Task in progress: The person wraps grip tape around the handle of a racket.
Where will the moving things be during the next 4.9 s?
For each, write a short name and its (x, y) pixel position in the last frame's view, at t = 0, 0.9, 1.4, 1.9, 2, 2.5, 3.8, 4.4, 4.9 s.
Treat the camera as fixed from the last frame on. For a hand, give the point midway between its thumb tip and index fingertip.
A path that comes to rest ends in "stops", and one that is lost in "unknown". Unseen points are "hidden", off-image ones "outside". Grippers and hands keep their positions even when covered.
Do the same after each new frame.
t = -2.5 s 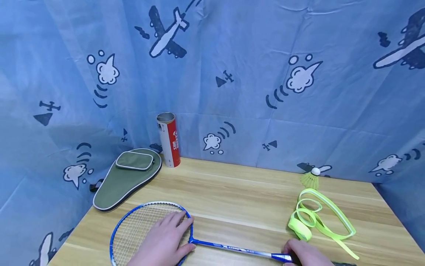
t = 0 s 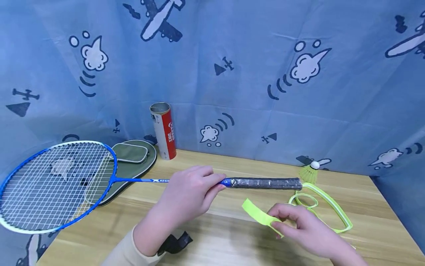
blue badminton racket: (136, 180) (135, 191) (135, 194) (134, 194) (134, 194) (141, 194) (135, 194) (129, 200) (132, 207)
neon yellow-green grip tape: (292, 213) (239, 220) (244, 222) (244, 220) (244, 218) (243, 216) (238, 216) (234, 212) (235, 214)
left hand: (232, 184) (240, 187) (239, 188) (236, 186) (236, 186) (237, 192) (237, 193) (231, 198) (234, 195)
right hand: (277, 222) (248, 198) (249, 192) (251, 200) (251, 200) (249, 191) (245, 199) (242, 204) (243, 204)

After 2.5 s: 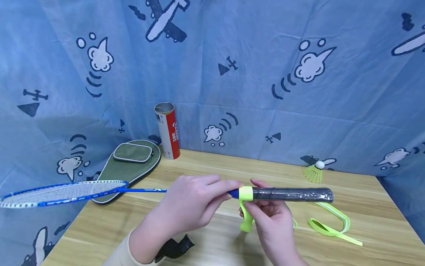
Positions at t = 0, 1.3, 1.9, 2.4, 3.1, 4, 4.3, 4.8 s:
blue badminton racket: (146, 190) (141, 190) (134, 195) (137, 203) (133, 205) (131, 201) (134, 201) (135, 197)
neon yellow-green grip tape: (247, 204) (241, 204) (237, 201) (238, 202) (235, 200) (238, 200) (240, 201) (251, 200)
left hand: (243, 192) (243, 194) (237, 198) (240, 195) (246, 197) (242, 197) (244, 199) (238, 190)
right hand: (255, 192) (251, 201) (248, 205) (249, 206) (251, 205) (245, 205) (248, 205) (250, 208)

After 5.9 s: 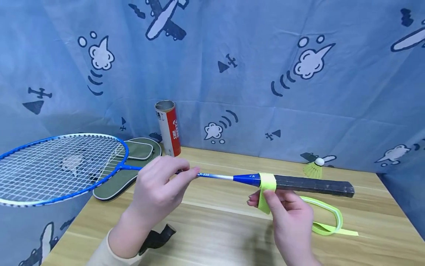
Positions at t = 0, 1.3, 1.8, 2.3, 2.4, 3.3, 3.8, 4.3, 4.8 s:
left hand: (206, 170) (206, 169) (205, 174) (207, 179) (207, 178) (204, 178) (203, 177) stops
right hand: (270, 189) (277, 191) (277, 192) (275, 191) (273, 192) (277, 197) stops

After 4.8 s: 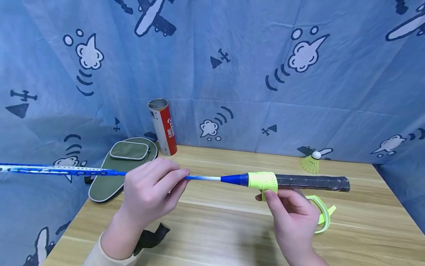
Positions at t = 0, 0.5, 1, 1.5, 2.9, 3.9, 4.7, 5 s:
blue badminton racket: (134, 174) (133, 174) (134, 173) (137, 165) (138, 168) (136, 167) (137, 163) (135, 169)

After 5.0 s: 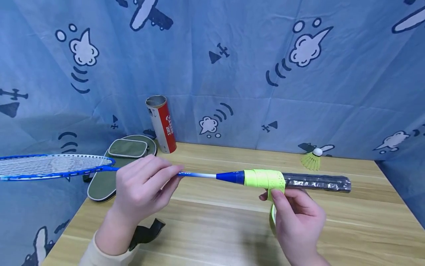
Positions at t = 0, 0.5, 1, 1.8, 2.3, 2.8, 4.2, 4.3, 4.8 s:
blue badminton racket: (131, 170) (128, 168) (126, 162) (126, 169) (127, 168) (126, 165) (128, 166) (126, 169) (121, 170)
right hand: (279, 190) (279, 190) (279, 187) (283, 191) (284, 190) (286, 189) stops

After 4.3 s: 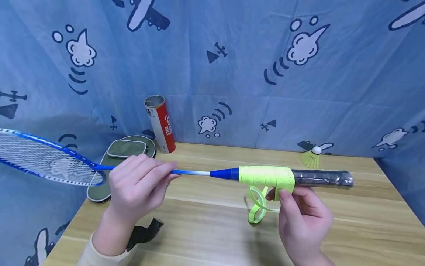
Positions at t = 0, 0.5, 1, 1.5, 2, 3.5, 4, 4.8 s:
neon yellow-green grip tape: (269, 179) (267, 179) (268, 177) (269, 178) (269, 177) (272, 175) (279, 173) (281, 168)
left hand: (183, 168) (182, 170) (181, 163) (182, 167) (184, 168) (184, 167) (174, 164) (171, 157)
right hand: (286, 189) (286, 190) (285, 190) (287, 188) (286, 189) (291, 184) (298, 182) (302, 179)

